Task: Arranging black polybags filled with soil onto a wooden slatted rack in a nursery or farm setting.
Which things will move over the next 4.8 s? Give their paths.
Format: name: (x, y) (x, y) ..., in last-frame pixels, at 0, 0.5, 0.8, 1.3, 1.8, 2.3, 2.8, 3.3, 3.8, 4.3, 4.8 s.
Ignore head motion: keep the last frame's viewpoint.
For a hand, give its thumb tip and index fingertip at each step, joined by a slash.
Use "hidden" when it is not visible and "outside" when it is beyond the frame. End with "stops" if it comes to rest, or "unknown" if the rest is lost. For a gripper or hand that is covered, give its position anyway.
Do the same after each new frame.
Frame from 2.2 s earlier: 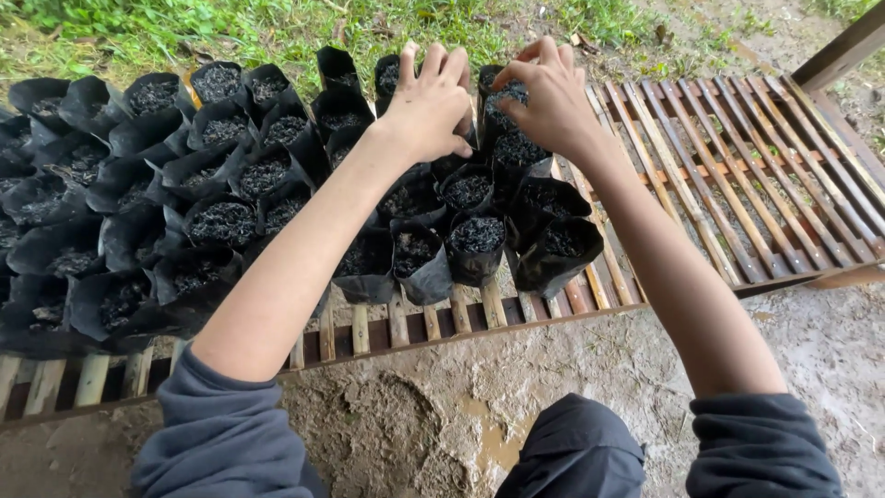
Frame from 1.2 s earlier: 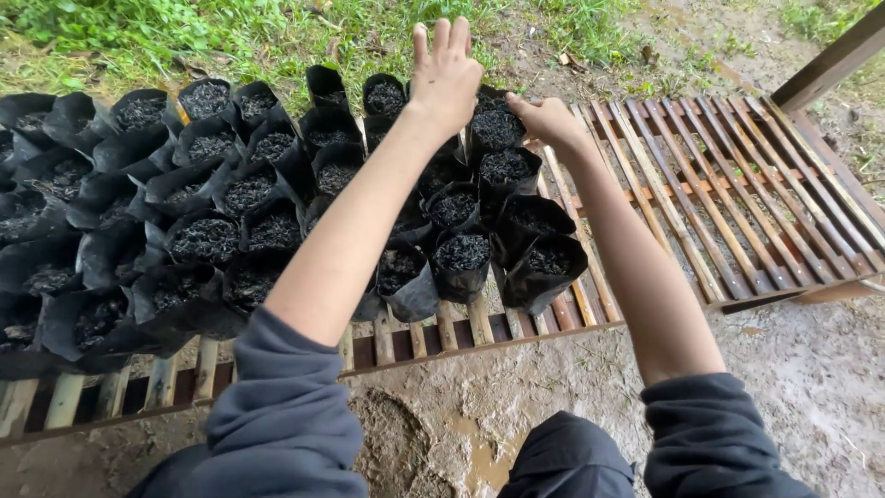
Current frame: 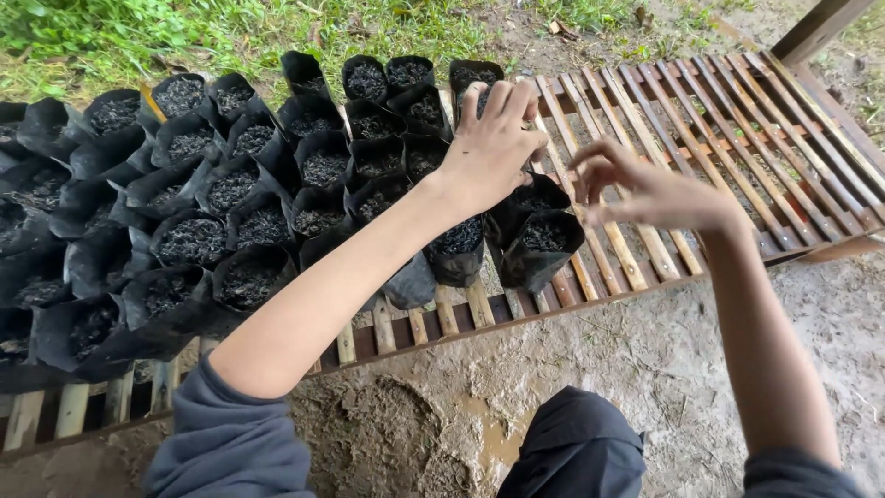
left hand: (513, 165)/(527, 156) (493, 148)/(505, 153) (515, 175)/(513, 122) (411, 308)/(386, 229) (383, 268)/(409, 222) (298, 178)/(241, 92) (318, 199)/(299, 188) (294, 192)/(295, 199) (335, 190)/(311, 165) (285, 99)/(292, 82) (296, 96)/(289, 68)
right hand: (588, 223)/(566, 179) (520, 289)/(525, 268) (539, 299)/(573, 235) (467, 286)/(436, 167) (432, 289)/(433, 182) (408, 268)/(406, 149) (361, 161)/(347, 132) (352, 145)/(345, 118) (365, 124)/(359, 104) (346, 96)/(342, 83) (348, 106)/(343, 83)

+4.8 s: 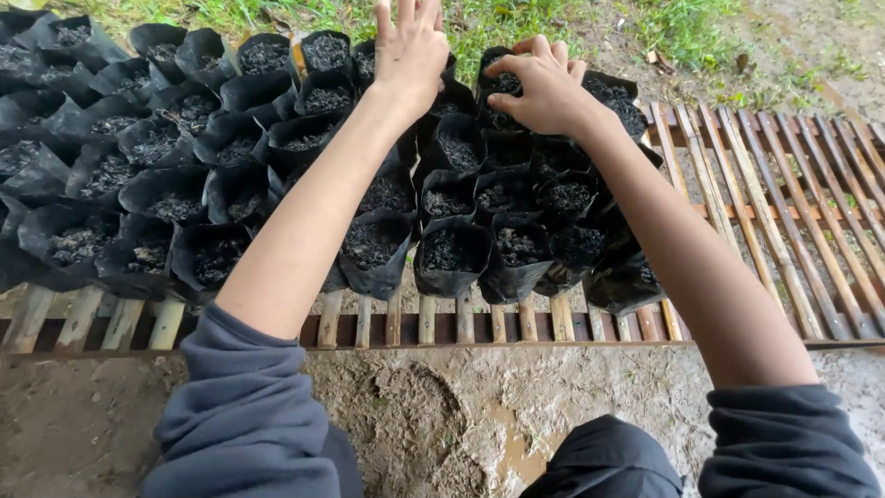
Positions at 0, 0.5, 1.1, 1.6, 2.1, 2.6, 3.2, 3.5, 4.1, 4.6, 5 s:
left hand: (428, 78)/(430, 50) (384, 83)/(375, 52) (378, 119)/(380, 122) (399, 126)/(404, 121) (398, 115)/(393, 94) (381, 73)/(388, 49) (401, 73)/(403, 51) (390, 77)/(399, 49) (393, 70)/(392, 56) unknown
right hand: (489, 99)/(486, 75) (480, 109)/(481, 68) (472, 116)/(436, 75) (485, 124)/(454, 85) (495, 110)/(453, 91) (492, 109)/(455, 83) (487, 81)/(479, 49) (467, 85)/(469, 74) (451, 73)/(449, 71) (449, 91)/(447, 65) (381, 231)/(399, 210)

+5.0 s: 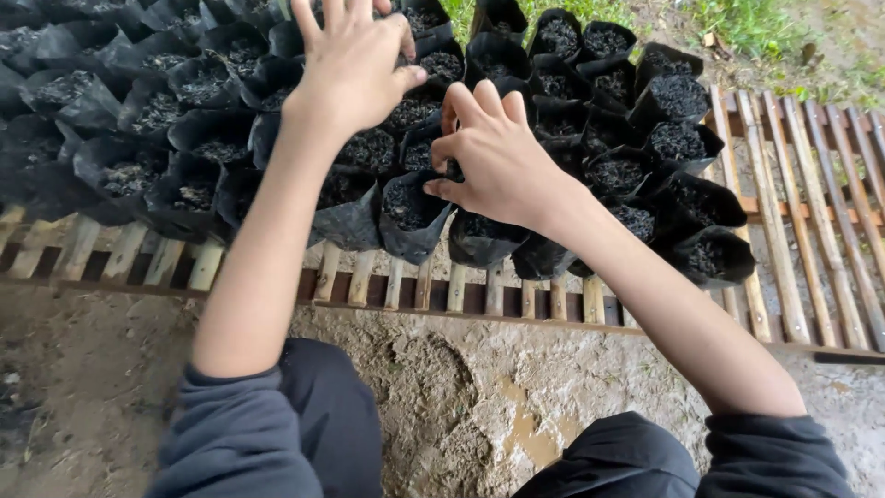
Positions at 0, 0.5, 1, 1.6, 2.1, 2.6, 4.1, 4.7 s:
left hand: (426, 69)/(408, 55) (439, 73)/(418, 54) (455, 55)/(442, 46) (488, 200)/(481, 183) (481, 184)/(479, 192) (506, 199)/(500, 174) (676, 220)/(705, 207) (655, 213)/(675, 202)
right hand: (425, 194)/(444, 174) (430, 204)/(433, 178) (463, 168)/(468, 139) (557, 212)/(566, 189) (559, 204)/(569, 194) (609, 195)/(615, 174) (733, 215)/(719, 227) (687, 224)/(692, 217)

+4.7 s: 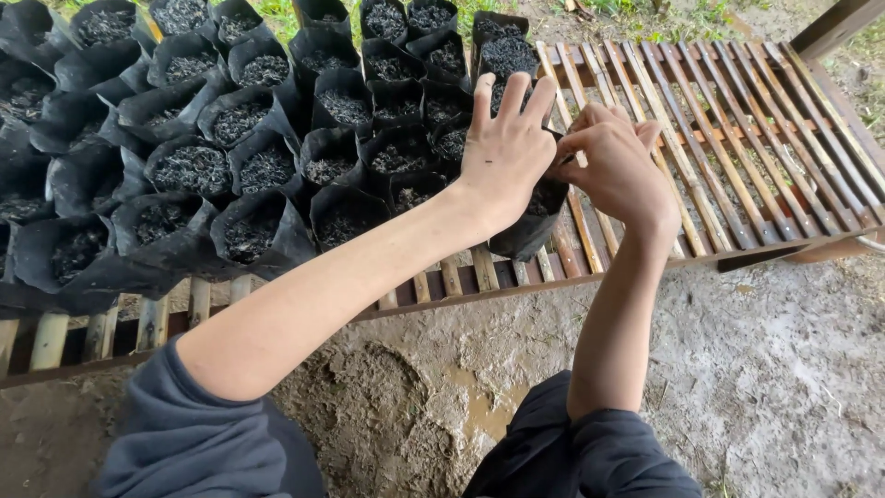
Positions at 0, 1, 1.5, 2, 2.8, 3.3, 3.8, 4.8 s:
left hand: (515, 173)/(528, 159) (542, 170)/(545, 156) (550, 150)/(537, 130) (522, 105)/(500, 88) (463, 67)/(443, 55) (467, 44)/(451, 44) (449, 66)/(435, 58) (435, 68)/(420, 63)
right hand: (544, 177)/(549, 170) (565, 189)/(564, 171) (562, 149)/(564, 118) (544, 116)/(544, 93) (544, 105)/(546, 82) (546, 61)/(550, 43) (562, 29)/(569, 8) (585, 42)/(580, 17)

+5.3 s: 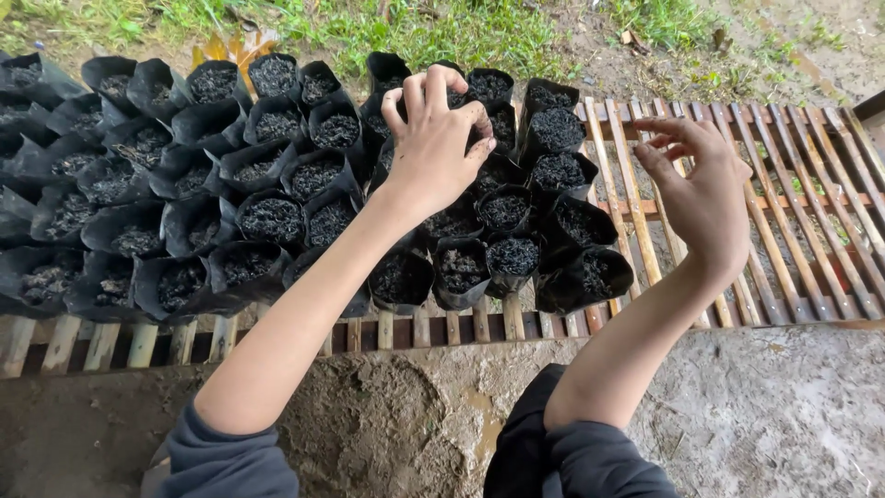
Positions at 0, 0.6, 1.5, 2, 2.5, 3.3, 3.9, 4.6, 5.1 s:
left hand: (494, 145)/(479, 139) (473, 156)/(464, 148) (450, 196)/(436, 190) (455, 215)/(445, 194) (466, 222)/(453, 202) (453, 266)/(433, 228) (420, 258)/(394, 215) (251, 265)/(229, 243) outside
right hand: (636, 154)/(636, 130) (634, 148)/(637, 121) (552, 198)/(552, 173) (564, 215)/(561, 188) (548, 208)/(547, 185) (542, 244)/(546, 235) (482, 224)/(484, 193) (389, 236)/(383, 208) outside

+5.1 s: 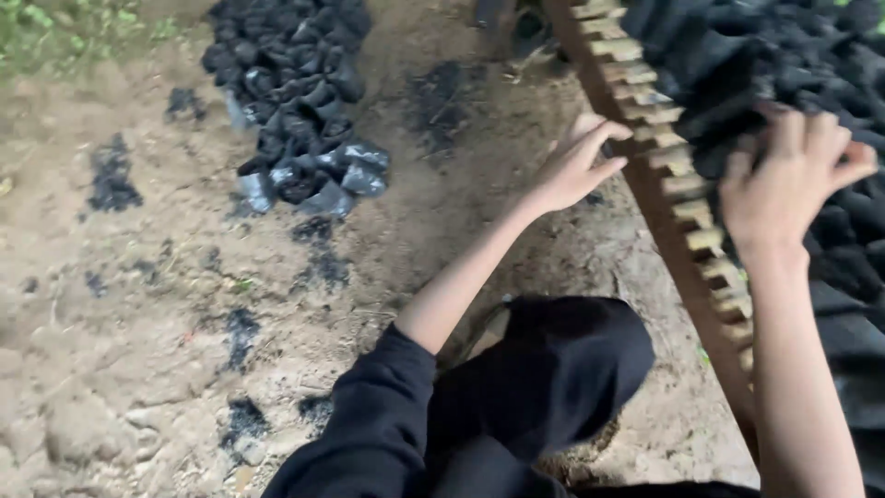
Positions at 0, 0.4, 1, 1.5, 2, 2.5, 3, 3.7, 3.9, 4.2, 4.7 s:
black soil-filled polybag: (322, 195) (322, 195) (321, 187) (335, 195) (354, 214) (436, 190) (669, 141) outside outside outside outside
left hand: (625, 163)/(631, 146) (448, 199)/(447, 192) (341, 188)/(323, 177) (343, 197)/(335, 196) (363, 207)/(356, 209) (447, 185)/(441, 184) (691, 139)/(685, 130) outside outside outside outside
right hand: (754, 155)/(763, 122) (510, 119)/(506, 104) (397, 184)/(390, 174) (398, 203)/(395, 192) (420, 202)/(418, 194) (493, 175)/(485, 157) (661, 189)/(690, 148) outside outside outside outside

